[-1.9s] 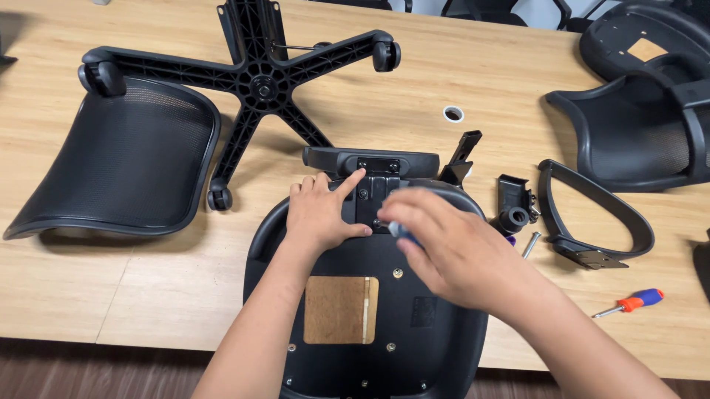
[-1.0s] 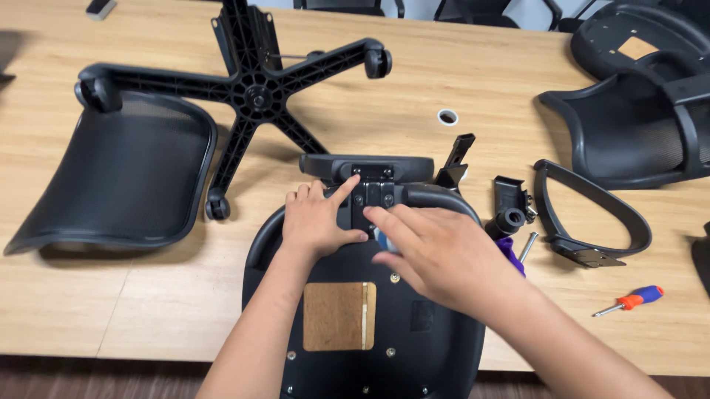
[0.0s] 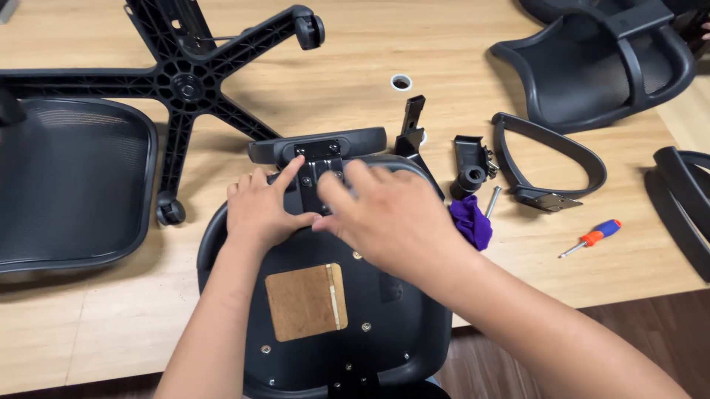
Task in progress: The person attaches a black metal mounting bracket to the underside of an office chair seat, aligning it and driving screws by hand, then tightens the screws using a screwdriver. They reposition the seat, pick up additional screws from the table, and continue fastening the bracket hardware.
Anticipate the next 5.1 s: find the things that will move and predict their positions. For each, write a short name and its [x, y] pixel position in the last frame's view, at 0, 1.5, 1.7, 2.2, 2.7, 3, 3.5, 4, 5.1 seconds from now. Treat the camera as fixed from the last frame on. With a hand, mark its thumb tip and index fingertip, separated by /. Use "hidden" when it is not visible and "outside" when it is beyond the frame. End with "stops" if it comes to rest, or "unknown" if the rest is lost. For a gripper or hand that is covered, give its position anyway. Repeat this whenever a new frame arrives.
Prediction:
blue and grey screwdriver: hidden [330, 216] [332, 214] [334, 209] [325, 176] [311, 179] [313, 181] [310, 180] [303, 172]
left hand: [318, 221]/[302, 157] [319, 225]/[300, 159] [318, 225]/[300, 159] [318, 225]/[299, 160] [319, 225]/[298, 158] [313, 221]/[292, 156] [315, 223]/[276, 162] [318, 229]/[281, 182] [318, 223]/[280, 178]
right hand: [324, 226]/[337, 186] [327, 242]/[330, 201] [325, 242]/[331, 197] [324, 233]/[334, 186] [324, 197]/[332, 156] [324, 199]/[306, 163] [317, 203]/[328, 164] [299, 202]/[299, 153] [295, 187]/[291, 136]

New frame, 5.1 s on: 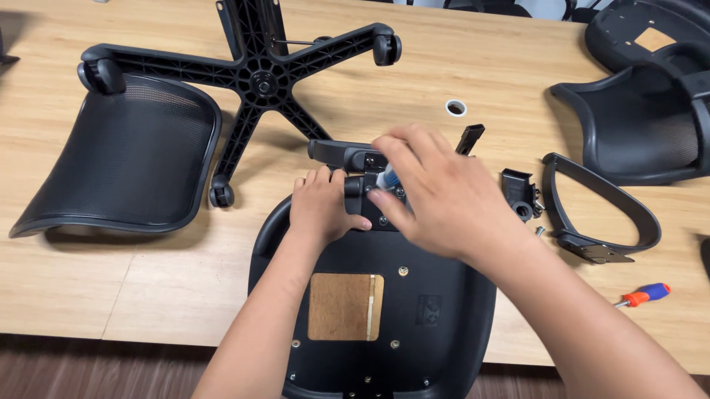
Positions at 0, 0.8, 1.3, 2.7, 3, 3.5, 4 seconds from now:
blue and grey screwdriver: [387, 178] [385, 182] [392, 176] [385, 195] [394, 195] [401, 198] [424, 201]
right hand: [376, 190]/[383, 143] [381, 199]/[392, 159] [379, 190]/[412, 169] [374, 208]/[381, 166] [379, 205]/[396, 176] [389, 204]/[407, 182] [414, 193]/[433, 179]

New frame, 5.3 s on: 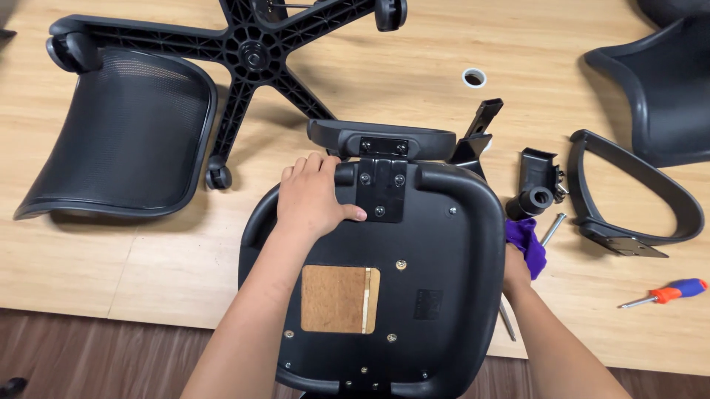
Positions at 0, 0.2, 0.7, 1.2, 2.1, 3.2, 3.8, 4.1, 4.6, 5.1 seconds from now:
black chair seat with wooden patch: [372, 283] [371, 283] [369, 292] [377, 345] [366, 321] [337, 291] [370, 271] [369, 268] [380, 267] [386, 269]
blue and grey screwdriver: [505, 316] [501, 320] [495, 262] stops
left hand: [364, 219]/[335, 165] [364, 220]/[334, 163] [355, 219]/[325, 158] [368, 255]/[361, 165] [302, 241]/[282, 182] [234, 318]/[215, 330] [292, 310]/[246, 281] [378, 214]/[380, 184] [384, 226]/[370, 188] [390, 225]/[377, 198]
right hand: [483, 248]/[489, 246] [482, 241]/[489, 236] [467, 226]/[486, 168] [395, 246]/[373, 165] [484, 307]/[448, 220] [398, 227]/[406, 204] [402, 203]/[398, 188] [397, 223]/[401, 202] [392, 227]/[398, 202] [478, 219]/[481, 203]

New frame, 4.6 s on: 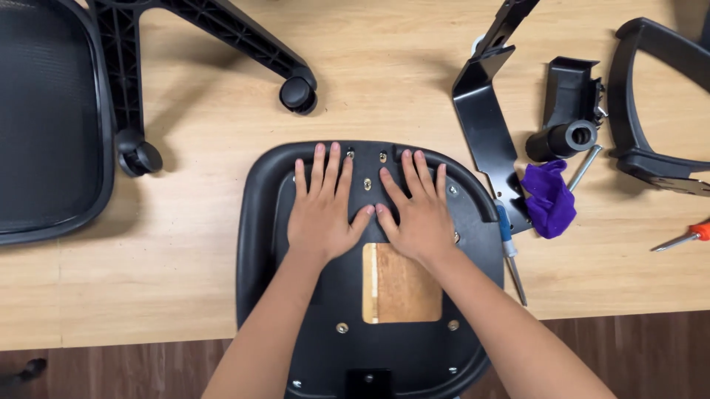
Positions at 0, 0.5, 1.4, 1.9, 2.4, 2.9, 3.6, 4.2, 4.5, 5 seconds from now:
black chair seat with wooden patch: [369, 269] [378, 269] [376, 266] [376, 266] [376, 266] [376, 266] [376, 266] [376, 286] [377, 301] [381, 321]
black loop armrest with metal bracket: [662, 111] [662, 111] [660, 100] outside outside [393, 85] [378, 105] [371, 114] [371, 114] [365, 132]
left hand: [370, 207]/[346, 156] [378, 204]/[357, 168] [362, 203]/[345, 169] [359, 199]/[343, 168] [365, 202]/[347, 170] [347, 195]/[345, 177] [358, 180]/[358, 165] [341, 185]/[324, 141] [344, 187]/[325, 166] [347, 201]/[324, 169]
right hand: [381, 207]/[387, 169] [495, 181]/[501, 160] [603, 158]/[613, 156] [702, 134]/[692, 141] outside [432, 186]/[427, 173] [397, 185]/[389, 170] [396, 189]/[390, 182] [401, 182]/[394, 177] [399, 193]/[415, 203]

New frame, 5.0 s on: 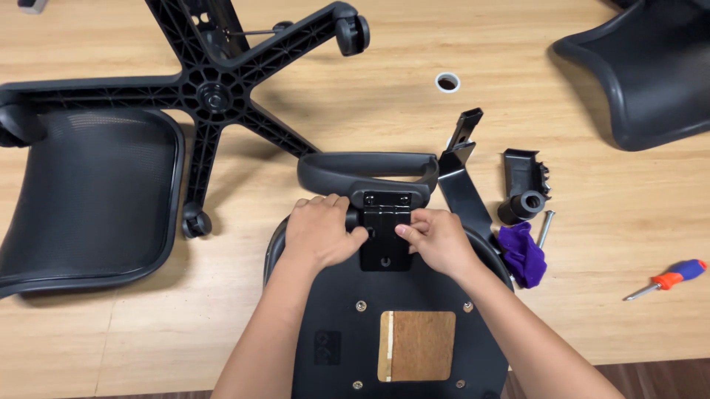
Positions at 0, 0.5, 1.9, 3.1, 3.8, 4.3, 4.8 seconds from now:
black chair seat with wooden patch: [388, 327] [385, 337] [380, 333] [387, 327] [389, 296] [381, 299] [372, 300]
black loop armrest with metal bracket: [372, 186] [366, 195] [359, 193] [361, 193] [344, 186] [338, 183] [345, 180]
left hand: [360, 230]/[342, 211] [382, 265]/[339, 212] [367, 262]/[327, 206] [369, 262]/[330, 208] [334, 267]/[302, 215] [324, 271]/[293, 217] [336, 270]/[297, 213]
right hand: [398, 227]/[410, 237] [395, 233]/[420, 207] [386, 249]/[398, 180] [463, 232]/[464, 207] [549, 196]/[549, 189] [537, 192]/[530, 182] [540, 182]/[539, 179]

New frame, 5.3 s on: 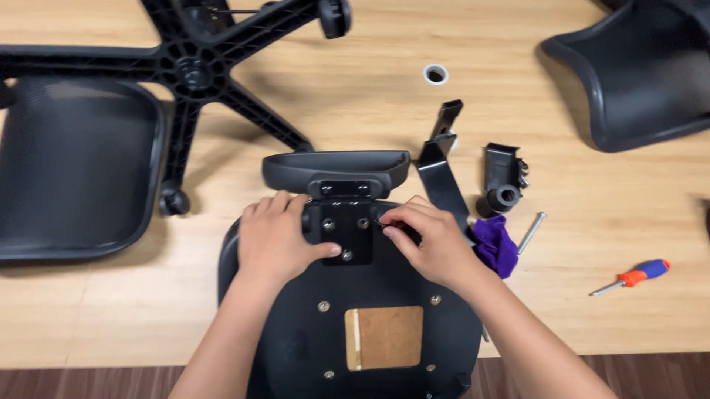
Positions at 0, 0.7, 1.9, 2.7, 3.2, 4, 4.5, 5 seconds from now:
small dark screw: [378, 223] [362, 225] hidden hidden hidden hidden [364, 223] [364, 223]
right hand: [388, 231]/[388, 221] [372, 231]/[366, 226] [372, 233]/[371, 221] [360, 227]/[375, 218] [370, 233]/[370, 219] [366, 235]/[369, 214] [357, 234]/[372, 217] [356, 230]/[374, 216]

